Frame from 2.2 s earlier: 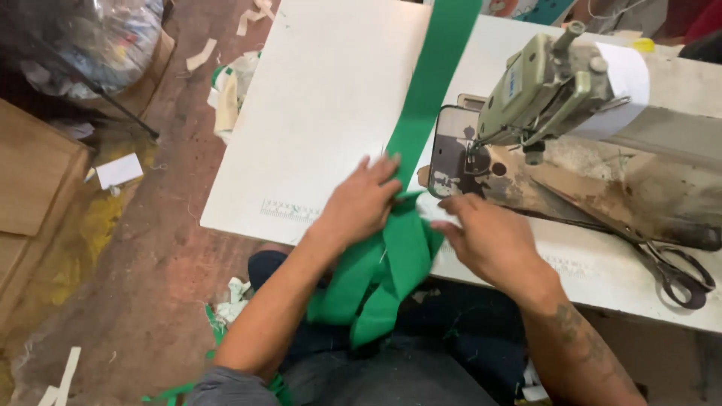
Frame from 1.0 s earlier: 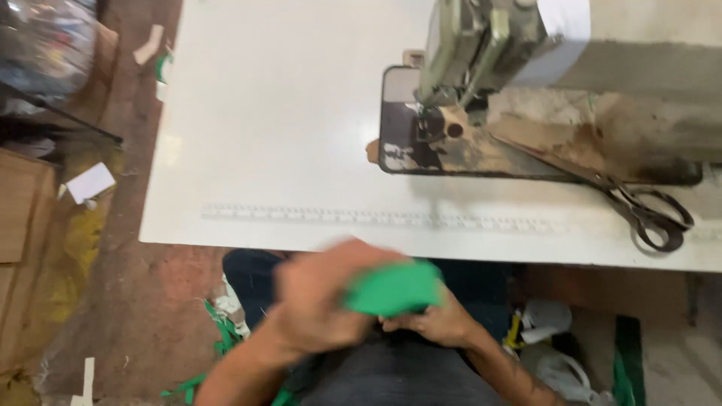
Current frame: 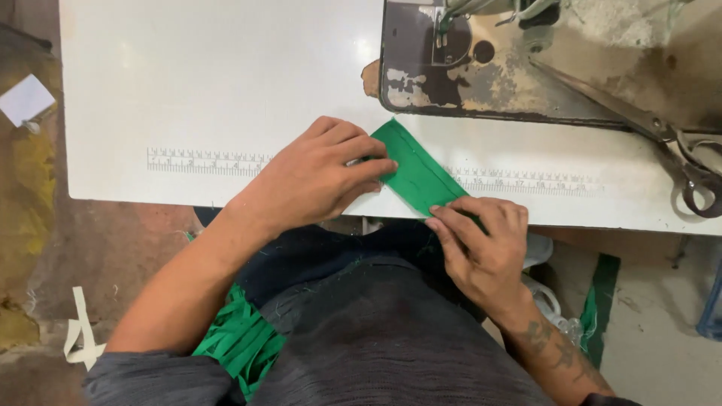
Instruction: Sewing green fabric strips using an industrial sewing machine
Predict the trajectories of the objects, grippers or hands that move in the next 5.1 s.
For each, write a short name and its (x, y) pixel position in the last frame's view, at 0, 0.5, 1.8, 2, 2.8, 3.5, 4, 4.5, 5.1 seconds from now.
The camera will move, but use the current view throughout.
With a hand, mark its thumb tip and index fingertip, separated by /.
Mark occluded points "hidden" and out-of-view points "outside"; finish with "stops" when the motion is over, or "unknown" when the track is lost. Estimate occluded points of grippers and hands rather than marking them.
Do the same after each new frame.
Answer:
long green fabric strip: (422, 180) (424, 174) (410, 159) (410, 159) (397, 181) (398, 193) stops
left hand: (383, 182)/(389, 167) (388, 163)/(380, 147) (388, 188)/(381, 157) (388, 186)/(379, 158) (391, 179)/(377, 139) (391, 190)/(377, 161) (398, 190)/(388, 158) stops
right hand: (429, 219)/(431, 209) (438, 211)/(431, 191) (441, 209)/(401, 184) (440, 209)/(401, 184) (392, 225)/(390, 184) (408, 191)/(402, 156) (408, 194)/(406, 144) (404, 189)/(398, 146) (404, 188)/(398, 144)

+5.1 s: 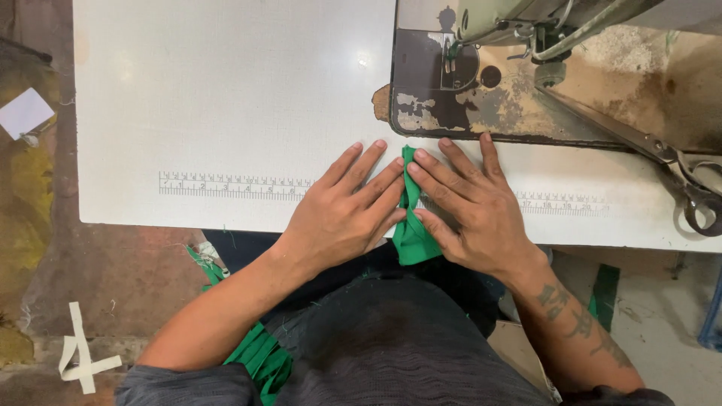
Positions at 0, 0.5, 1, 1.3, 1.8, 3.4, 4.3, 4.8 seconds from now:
long green fabric strip: (412, 211) (414, 209) (444, 188) (452, 171) (455, 170) (457, 177) (452, 178) (451, 177)
left hand: (410, 212)/(405, 178) (412, 211)/(405, 179) (437, 153)/(435, 129) (445, 132)/(442, 104) (448, 123)/(445, 88) (445, 115)/(442, 94) (441, 229)/(441, 210) (432, 190)/(440, 172)
right hand: (417, 208)/(412, 167) (415, 211)/(412, 164) (446, 172)/(443, 119) (459, 144)/(448, 92) (462, 130)/(453, 76) (495, 66)/(513, 51) (460, 240)/(440, 202) (459, 237)/(438, 197)

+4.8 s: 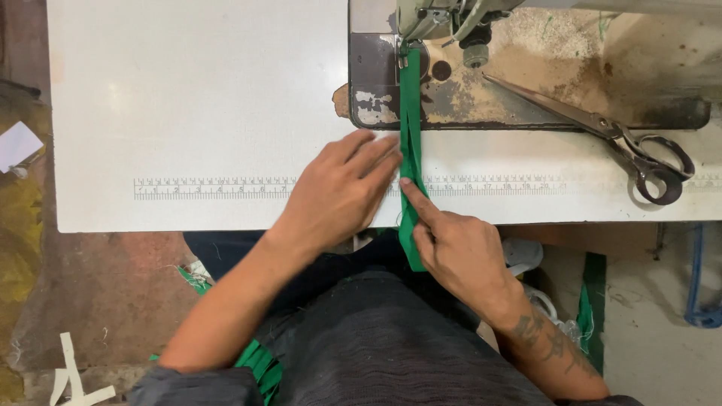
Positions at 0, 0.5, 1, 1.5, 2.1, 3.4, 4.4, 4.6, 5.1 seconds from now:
long green fabric strip: (411, 164) (413, 185) (409, 177) (413, 175) (413, 168) (418, 170) (413, 166) (411, 185) (412, 161)
left hand: (392, 176)/(399, 160) (398, 199)/(410, 164) (386, 200)/(405, 163) (401, 202)/(412, 166) (392, 217)/(405, 177) (409, 218)/(402, 191) (398, 188)/(412, 162) (393, 200)/(409, 165) (393, 205)/(413, 166)
right hand: (425, 222)/(402, 185) (447, 165)/(452, 132) (418, 170)/(415, 124) (415, 173)/(415, 125) (403, 192)/(406, 135) (421, 221)/(443, 175) (416, 243)/(399, 198) (447, 213)/(444, 166) (416, 161)/(412, 112)

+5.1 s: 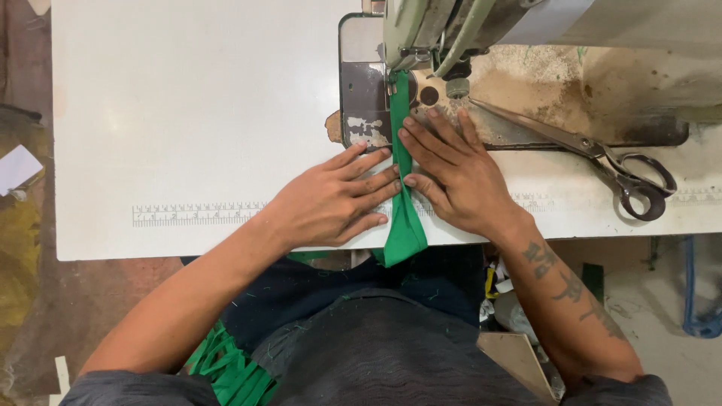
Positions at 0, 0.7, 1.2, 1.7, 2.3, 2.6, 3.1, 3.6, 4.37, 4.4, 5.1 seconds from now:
long green fabric strip: (403, 180) (401, 169) (401, 152) (406, 190) (403, 189) (404, 190) (406, 198) (405, 181) (405, 158) (405, 158) (407, 188)
left hand: (385, 223)/(403, 185) (383, 220)/(398, 184) (381, 171)/(396, 139) (392, 220)/(382, 189) (403, 246)/(402, 229) (402, 250)/(398, 239) (391, 223)/(405, 189) (388, 224)/(404, 190) (383, 185)/(398, 154) (382, 184)/(397, 153) (407, 253)/(394, 222)
right hand: (407, 180)/(400, 133) (396, 204)/(394, 146) (404, 160)/(397, 105) (415, 241)/(440, 203) (414, 252)/(393, 215) (414, 253)/(389, 218) (420, 300)/(401, 240) (411, 187)/(399, 150) (414, 160)/(398, 125) (414, 158)/(397, 123) (418, 243)/(436, 202)

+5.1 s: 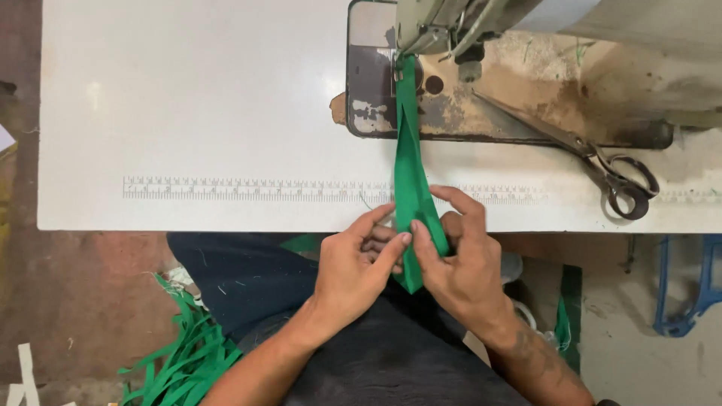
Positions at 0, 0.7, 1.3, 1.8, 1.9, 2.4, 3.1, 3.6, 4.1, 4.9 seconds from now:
long green fabric strip: (410, 175) (405, 179) (408, 167) (407, 164) (407, 158) (404, 138) (399, 156) (408, 184) (408, 176) (404, 185)
left hand: (406, 239)/(393, 210) (400, 230)/(397, 213) (390, 209)/(405, 177) (386, 215)/(402, 183) (385, 208)/(401, 178) (381, 159)/(398, 133) (378, 238)/(370, 216) (406, 265)/(395, 236) (401, 271)/(404, 254) (395, 197)/(403, 162)
right hand: (418, 230)/(438, 188) (408, 237)/(390, 206) (410, 174)/(406, 132) (405, 193)/(400, 146) (405, 189)/(400, 142) (409, 144)/(398, 99) (398, 207)/(424, 185) (417, 240)/(416, 189) (408, 248)/(401, 200) (410, 288)/(403, 229)

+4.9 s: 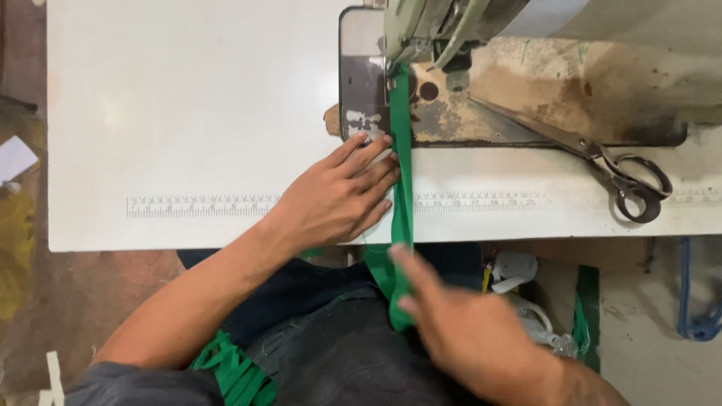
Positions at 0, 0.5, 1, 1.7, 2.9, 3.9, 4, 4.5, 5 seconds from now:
long green fabric strip: (403, 192) (404, 174) (403, 163) (404, 167) (407, 183) (405, 170) stops
left hand: (394, 204)/(401, 168) (388, 226)/(403, 181) (383, 216)/(398, 182) (395, 174)/(400, 145) (399, 184)/(402, 155) (382, 194)/(399, 162) (381, 196)/(401, 162) (384, 202)/(400, 175) (380, 208)/(398, 177)
right hand: (411, 295)/(403, 235) (406, 188)/(401, 144) (396, 202)/(395, 144) (406, 211)/(426, 209) (403, 255)/(395, 209) (405, 178)/(404, 122) (407, 177)/(404, 122) (402, 186)/(400, 128) (398, 196)/(397, 137)

